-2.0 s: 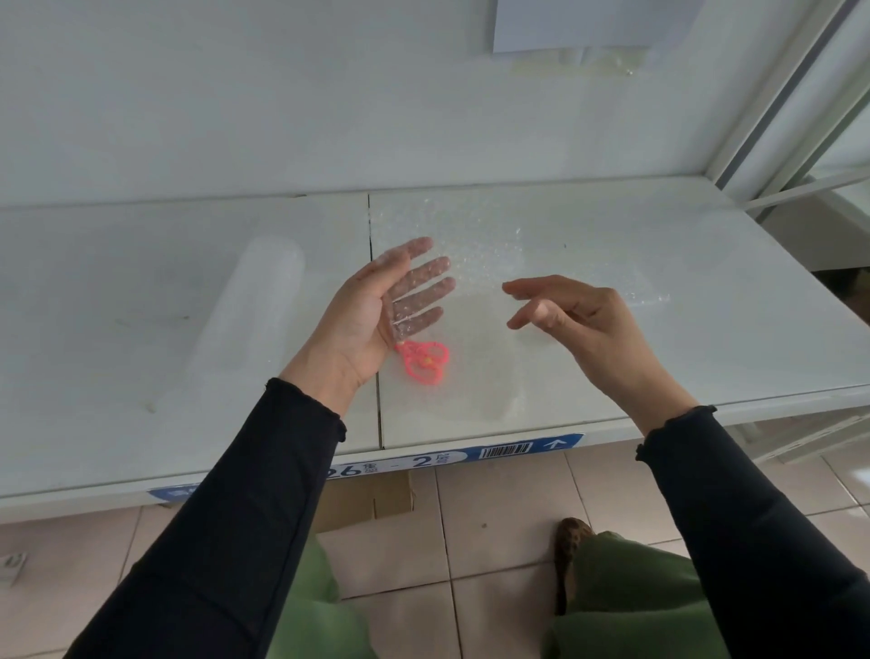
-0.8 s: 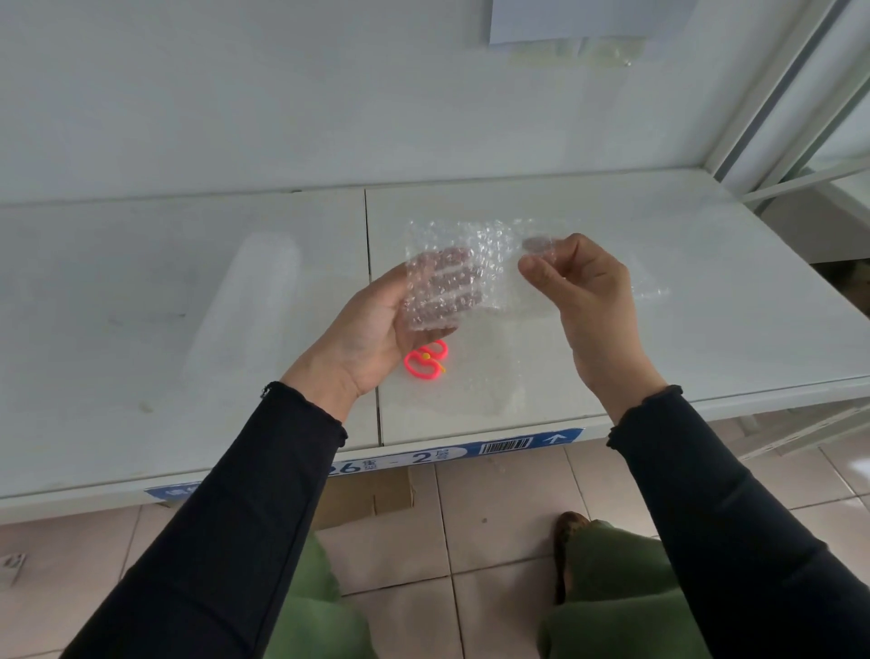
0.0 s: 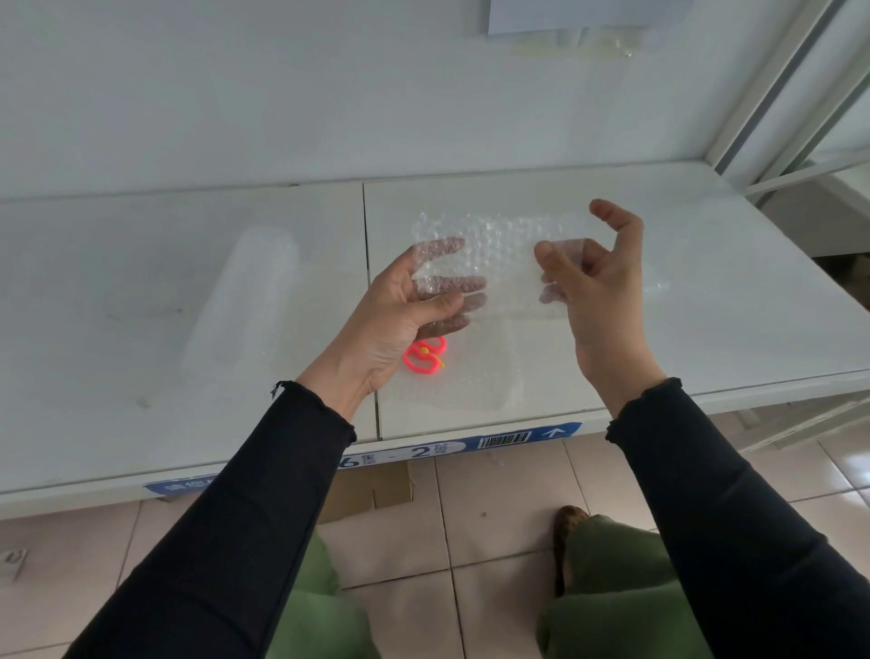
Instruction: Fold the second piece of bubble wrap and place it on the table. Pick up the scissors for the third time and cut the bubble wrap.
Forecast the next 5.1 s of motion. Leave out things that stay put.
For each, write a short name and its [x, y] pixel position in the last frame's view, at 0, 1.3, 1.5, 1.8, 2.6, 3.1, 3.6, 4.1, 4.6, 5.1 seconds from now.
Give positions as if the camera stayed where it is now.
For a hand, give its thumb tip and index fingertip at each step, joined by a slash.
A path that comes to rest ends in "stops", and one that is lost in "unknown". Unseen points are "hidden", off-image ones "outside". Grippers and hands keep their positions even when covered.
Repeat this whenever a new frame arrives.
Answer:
pink scissors: [419, 352] [419, 352] [419, 352] [419, 352] [419, 352] [419, 352] [419, 352] [419, 352] [403, 340] [425, 338]
clear bubble wrap piece: [506, 264] [632, 264] [632, 270] [632, 270] [618, 274] stops
left hand: [459, 306]/[460, 255] [574, 273]/[580, 258] [577, 282]/[578, 264] [577, 285]/[578, 267] [588, 279]/[579, 252] [588, 285]/[577, 255] [506, 260]/[510, 243] [387, 329]/[389, 306] [369, 336]/[375, 312] [398, 329]/[395, 340]
right hand: [541, 247]/[588, 214] [656, 266]/[638, 263] [656, 272]/[638, 270] [663, 273]/[636, 273] [612, 281]/[616, 254] [612, 285]/[614, 254] [619, 269]/[601, 268] [484, 327]/[479, 311] [429, 343]/[434, 333] [442, 340]/[444, 329]

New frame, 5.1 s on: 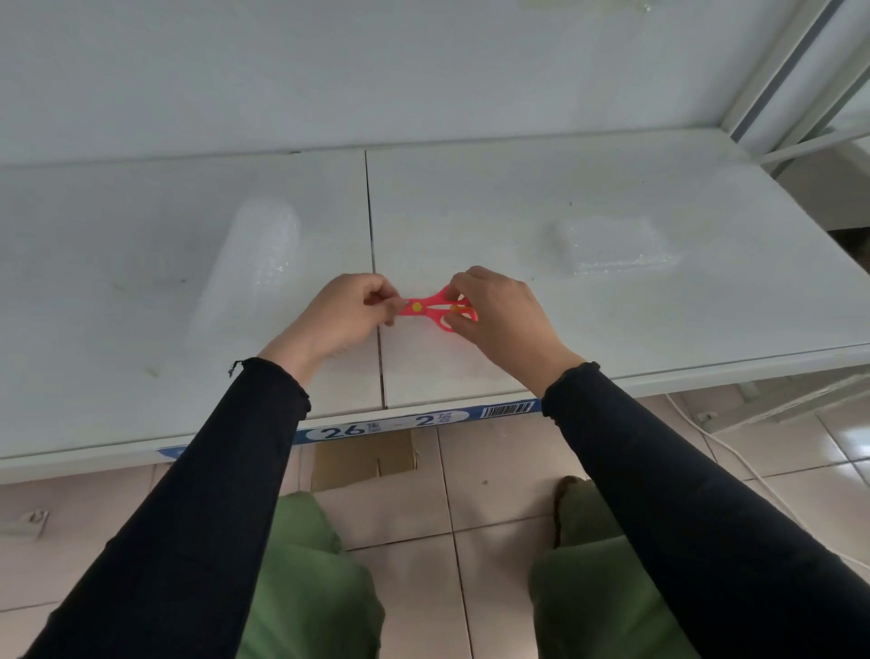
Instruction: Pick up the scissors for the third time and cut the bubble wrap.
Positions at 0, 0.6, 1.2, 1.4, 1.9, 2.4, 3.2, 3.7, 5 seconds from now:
pink scissors: [430, 308] [519, 298] [532, 272] [529, 263] [593, 180] [507, 230] [422, 262] stops
clear bubble wrap sheet: [435, 347] [435, 347] [444, 328] [443, 327] [477, 254] [408, 171] [417, 186] [407, 193] [411, 196]
left hand: [402, 300]/[399, 311] [412, 345]/[398, 319] [418, 338]/[409, 313] [419, 336]/[409, 312] [457, 273]/[486, 275] [359, 196]/[378, 175] [383, 192]/[390, 164] [373, 190]/[385, 158] [381, 194]/[386, 162]
right hand: [446, 311]/[448, 300] [521, 326]/[543, 302] [520, 303]/[542, 289] [519, 293]/[542, 275] [577, 226]/[599, 203] [498, 273]/[487, 282] [434, 270]/[418, 329] [428, 274]/[418, 326] [426, 288]/[427, 322]

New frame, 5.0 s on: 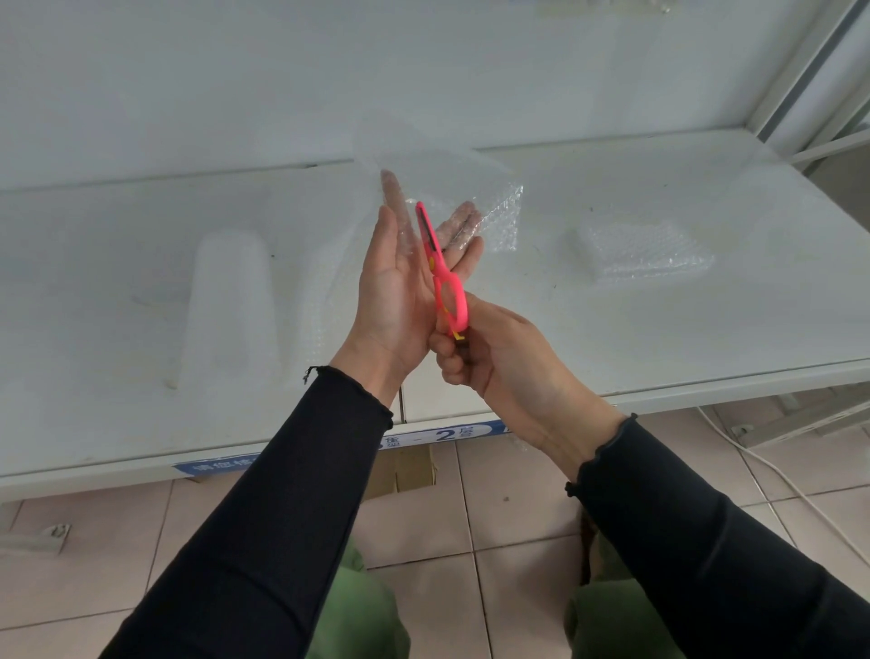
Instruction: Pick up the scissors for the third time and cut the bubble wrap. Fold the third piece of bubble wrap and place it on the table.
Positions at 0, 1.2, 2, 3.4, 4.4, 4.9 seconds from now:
pink scissors: [440, 269] [506, 220] [543, 203] [562, 176] [571, 189] [422, 313]
clear bubble wrap sheet: [428, 204] [482, 221] [480, 240] [472, 259] [458, 291] [451, 314]
left hand: [399, 201]/[404, 169] [468, 234]/[532, 227] [487, 264]/[493, 227] [498, 299]/[505, 256] [399, 270]/[389, 333] [413, 297]/[385, 284]
right hand: [446, 296]/[448, 332] [487, 239]/[482, 281] [517, 224]/[510, 264] [547, 193]/[538, 242] [552, 213]/[544, 245] [435, 324]/[457, 321]

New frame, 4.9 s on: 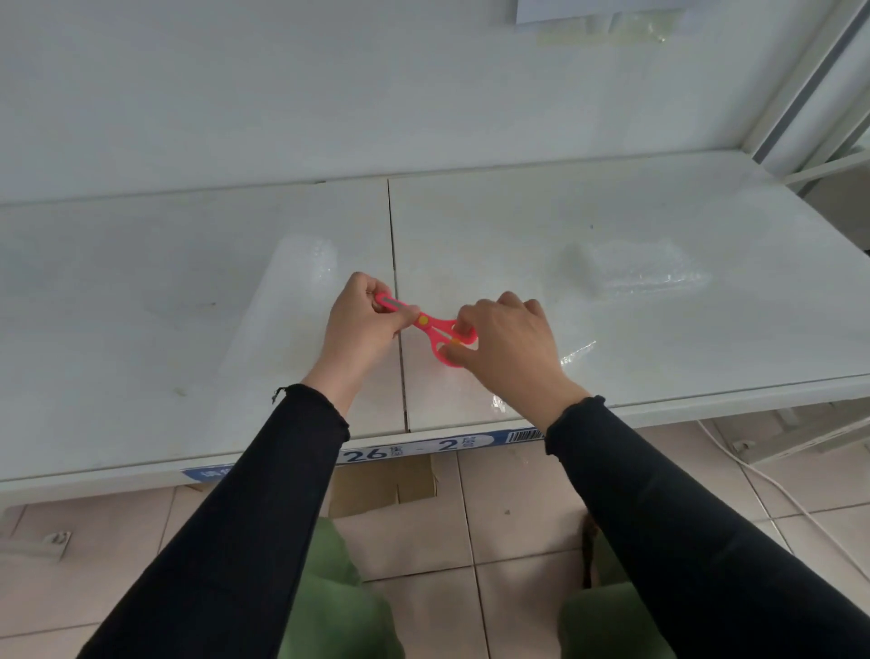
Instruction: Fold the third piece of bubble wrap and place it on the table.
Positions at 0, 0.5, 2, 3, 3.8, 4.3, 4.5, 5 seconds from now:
pink scissors: [428, 325] [447, 346] stops
clear bubble wrap sheet: [455, 326] [482, 329] [491, 279] [530, 274] [567, 232] [688, 197] [667, 227] [649, 261]
left hand: [418, 309]/[391, 297] [435, 308]/[420, 287] [445, 250]/[445, 226] [485, 275]/[501, 246] [558, 264]/[510, 222] [649, 202]/[651, 191] [638, 236]/[633, 220] [622, 275]/[614, 253]
right hand: [440, 336]/[460, 333] [539, 299]/[537, 295] [577, 308]/[543, 285] [574, 264]/[588, 268] [629, 252]/[631, 198] [740, 198]/[732, 174] [707, 229]/[696, 213] [683, 267]/[668, 253]

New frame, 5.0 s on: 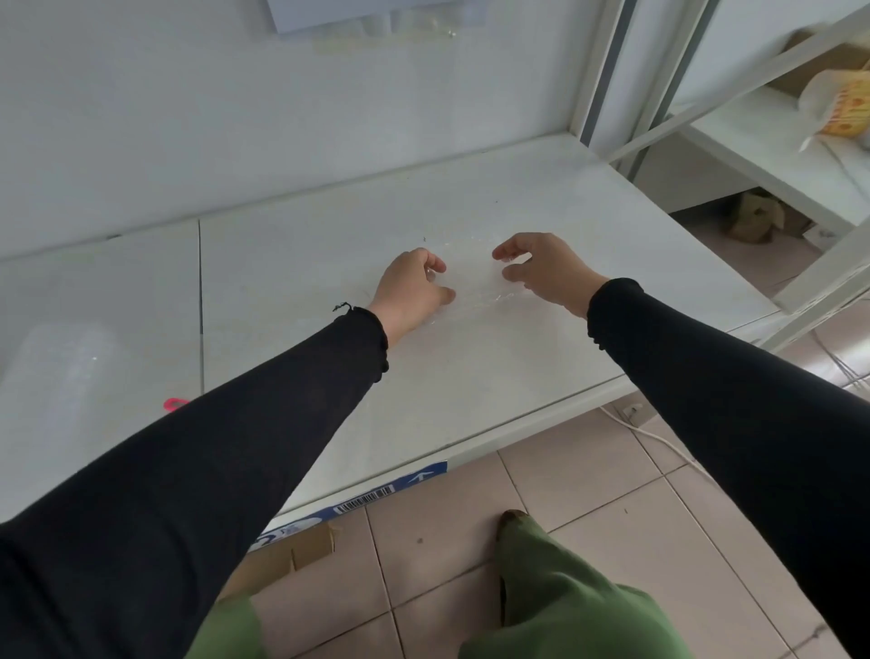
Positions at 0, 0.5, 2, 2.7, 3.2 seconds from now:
clear bubble wrap piece: [478, 288] hidden [470, 279] [387, 183] [383, 199]
clear bubble wrap sheet: [476, 272] [475, 281] [472, 271] [395, 181] [390, 197]
folded clear bubble wrap piece: [478, 295] hidden [471, 286] [391, 192] [387, 207]
left hand: [450, 293]/[441, 269] [442, 291]/[448, 253] [438, 290]/[422, 276] [377, 191]/[359, 162] [359, 188]/[344, 174]
right hand: [510, 272]/[496, 259] [517, 273]/[488, 250] [499, 285]/[516, 272] [425, 176]/[422, 165] [424, 183]/[411, 169]

